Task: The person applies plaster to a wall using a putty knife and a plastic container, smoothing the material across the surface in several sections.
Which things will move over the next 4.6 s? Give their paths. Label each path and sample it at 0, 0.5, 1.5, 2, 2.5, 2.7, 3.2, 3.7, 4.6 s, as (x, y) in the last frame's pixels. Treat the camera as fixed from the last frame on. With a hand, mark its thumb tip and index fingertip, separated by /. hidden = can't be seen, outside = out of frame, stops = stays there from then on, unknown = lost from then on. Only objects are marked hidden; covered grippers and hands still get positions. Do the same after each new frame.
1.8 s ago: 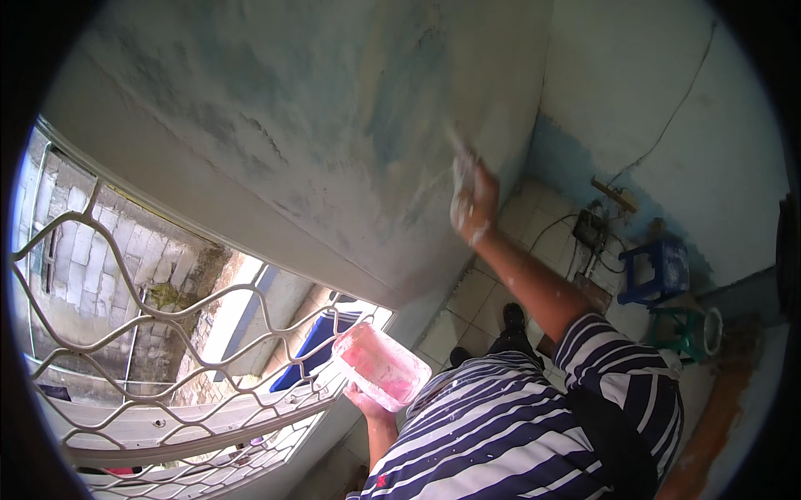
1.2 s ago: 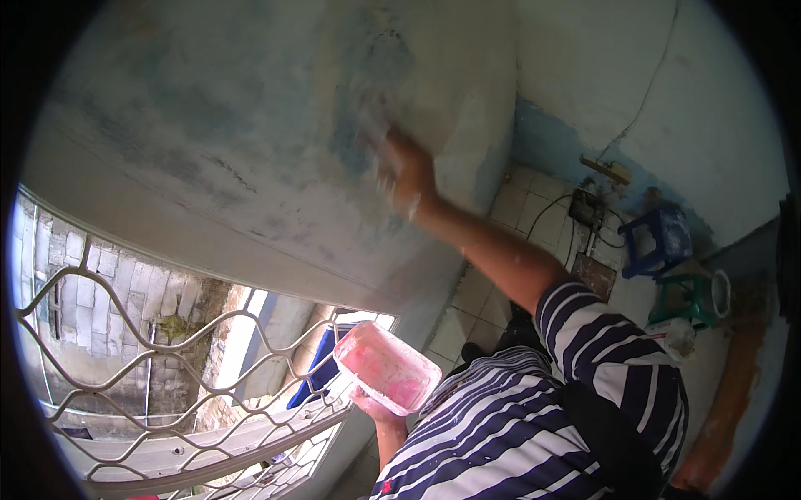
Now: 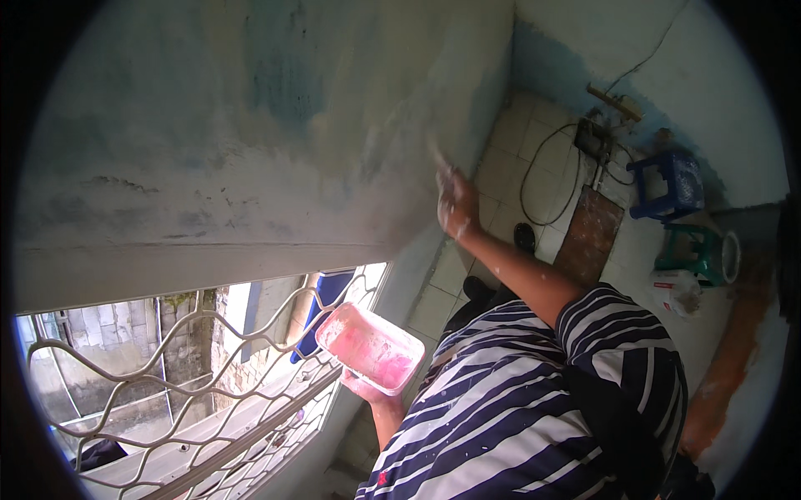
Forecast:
pink plastic container: (370, 349) (376, 347) (502, 274) (623, 278) (683, 257) (703, 256) (737, 269) (746, 231) (694, 188)
plaster-covered putty knife: (439, 157) (445, 125) (556, 249) (681, 300) (722, 281) (732, 275) (749, 277) (753, 237) (698, 193)
left hand: (345, 362)/(358, 333) (349, 361)/(363, 329) (457, 258)/(486, 240) (588, 265)/(609, 248) (665, 233)/(674, 232) (686, 226)/(691, 231) (725, 250)/(724, 252) (734, 219)/(731, 219) (668, 223)/(652, 218)
right hand: (437, 189)/(432, 167) (425, 178)/(416, 164) (570, 254)/(564, 236) (666, 293)/(671, 269) (707, 283)/(708, 269) (719, 283)/(720, 271) (742, 282)/(740, 271) (747, 240)/(745, 229) (693, 198)/(695, 196)

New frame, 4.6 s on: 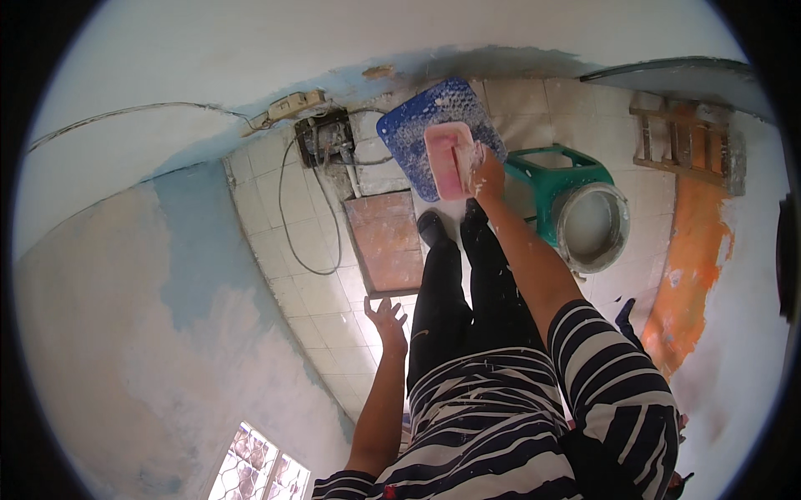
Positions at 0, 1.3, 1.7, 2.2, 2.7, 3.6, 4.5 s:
translucent white plastic tub: hidden hidden hidden (528, 278) (527, 274) (528, 274) (516, 266)
left hand: (386, 302)/(368, 298) (515, 322)/(503, 304) (499, 320)/(487, 304) (513, 317)/(500, 301) (501, 311)/(487, 297) (495, 311)/(482, 295) (490, 313)/(480, 294)
right hand: (473, 159)/(480, 146) (538, 270)/(546, 264) (542, 254)/(551, 254) (543, 257)/(549, 254) (538, 257)/(543, 250) (534, 266)/(540, 253) (520, 272)/(520, 264)

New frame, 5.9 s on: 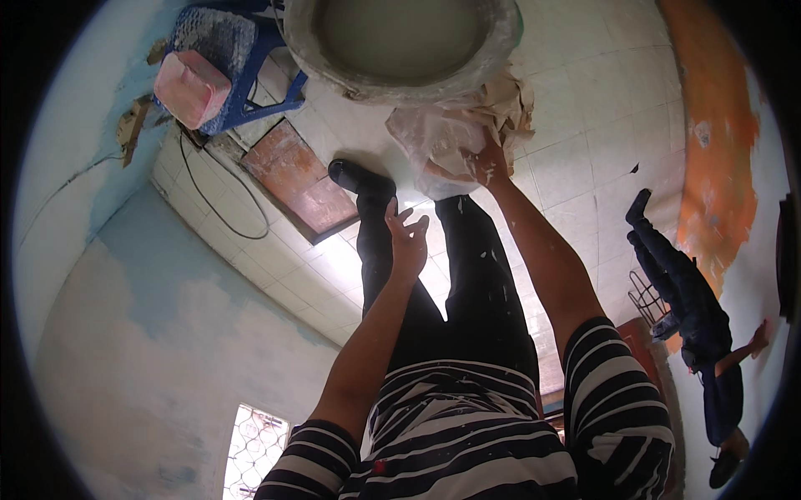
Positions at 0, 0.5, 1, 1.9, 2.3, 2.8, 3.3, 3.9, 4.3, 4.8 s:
translucent white plastic tub: (456, 147) (481, 163) (341, 157) (176, 96) (174, 91) (173, 86) (170, 86) (178, 99) (193, 97) (449, 162)
left hand: (425, 220)/(395, 202) (404, 216)/(371, 196) (326, 239)/(298, 223) (279, 256)/(264, 249) (278, 264)/(262, 258) (275, 267)/(260, 261) (279, 267)/(264, 261) (289, 260)/(271, 254) (288, 258)/(269, 252) (324, 250)/(301, 238)
right hand: (458, 149)/(478, 122) (517, 185)/(513, 158) (392, 166)/(393, 139) (174, 119)/(162, 88) (165, 112)/(154, 84) (157, 108)/(153, 83) (159, 111)/(150, 81) (182, 118)/(160, 108) (186, 120)/(201, 74) (453, 177)/(484, 156)

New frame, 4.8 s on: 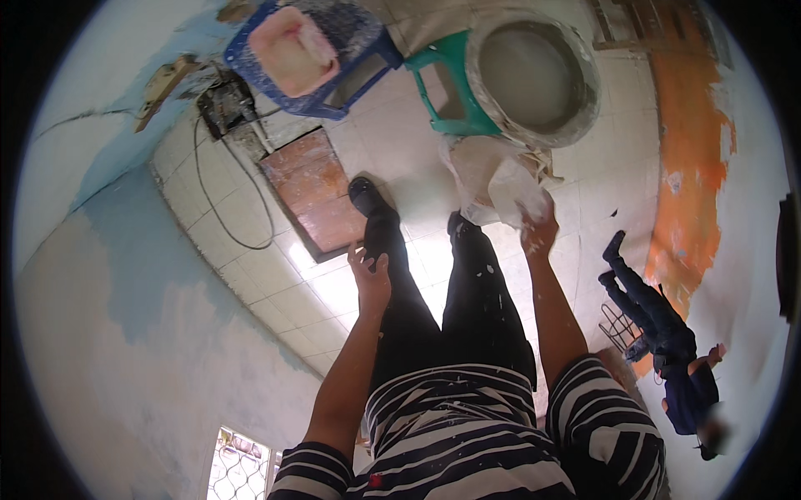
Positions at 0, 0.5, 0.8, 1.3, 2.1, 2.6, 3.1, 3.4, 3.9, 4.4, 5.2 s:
pink plastic container: (293, 51) (293, 51) (293, 51) (293, 51) (293, 51) (293, 51) (293, 51) (293, 51) (293, 51) (293, 51) (352, 143)
translucent white plastic tub: (517, 192) (482, 184) (483, 181) (513, 184) (351, 56) (284, 40) (410, 79) (502, 208) (504, 179) stops
left hand: (383, 258)/(356, 244) (428, 256)/(401, 241) (431, 254)/(402, 241) (449, 249)/(422, 230) (358, 257)/(329, 245) (326, 274)/(304, 267) (329, 261)/(307, 252) (333, 204)/(324, 193) (318, 109)/(322, 123) (302, 87)/(319, 91) (315, 193)/(320, 188)
right hand: (520, 205)/(542, 192) (477, 189)/(484, 166) (486, 196)/(484, 170) (521, 189)/(529, 161) (357, 67)/(394, 29) (261, 48)/(279, 24) (465, 84)/(464, 71) (545, 230)/(536, 214) (518, 201)/(524, 189) (469, 194)/(465, 182) (472, 171)/(456, 144)

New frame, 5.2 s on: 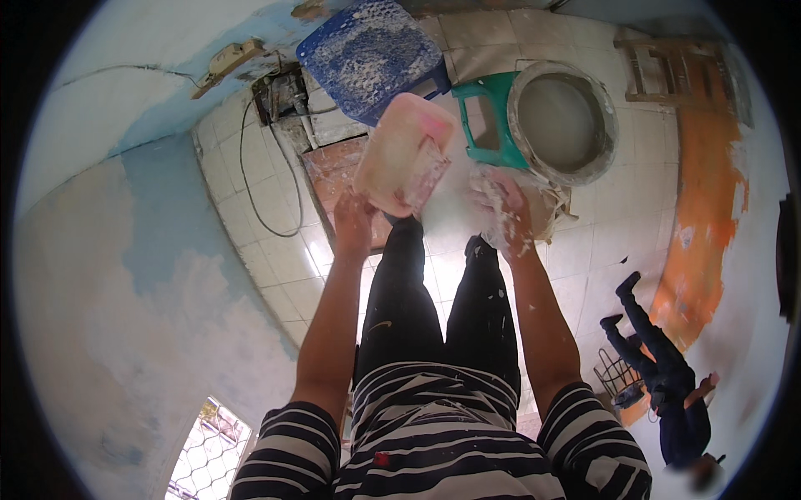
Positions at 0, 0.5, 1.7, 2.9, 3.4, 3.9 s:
pink plastic container: (404, 154) (573, 147) (587, 132) (583, 129) (588, 139) (603, 148)
left hand: (362, 191)/(367, 187) (510, 148)/(514, 155) (547, 148)/(513, 130) (550, 147)/(524, 140) (550, 159)/(523, 129) (518, 145)/(506, 130)
right hand: (498, 193)/(488, 170) (611, 151)/(604, 134) (602, 147)/(610, 147) (594, 149)/(602, 145) (622, 166)/(617, 160) (635, 184)/(626, 174)

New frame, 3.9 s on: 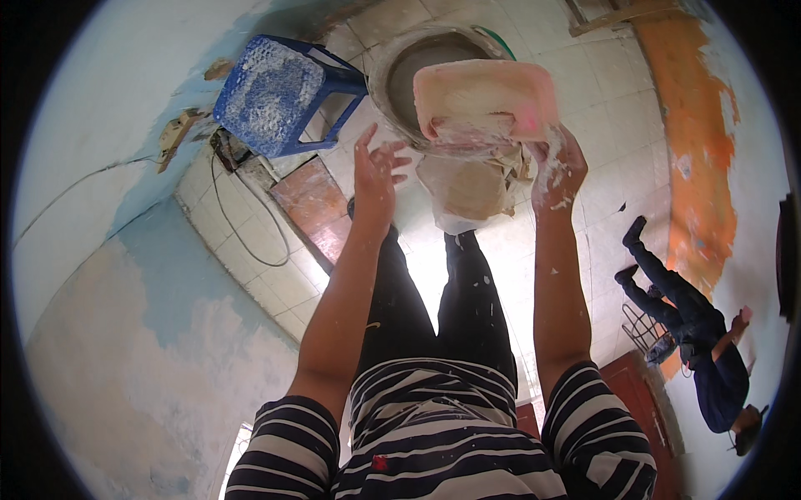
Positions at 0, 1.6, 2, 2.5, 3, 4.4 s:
pink plastic container: (486, 104) (461, 93) (469, 93) (458, 248) (378, 408) (155, 433)
plaster-covered putty knife: (476, 129) (476, 129) (476, 129) (476, 129) (476, 129) (263, 198)
left hand: (378, 144)/(380, 127) (395, 204)/(386, 186) (390, 201)/(387, 184) (335, 315)/(383, 236) (323, 437)/(328, 391) (151, 445)/(145, 386)
right hand: (555, 130)/(548, 120) (504, 101)/(517, 99) (536, 123)/(532, 114) (582, 253)/(565, 221) outside/(573, 449) (138, 490)/(121, 480)

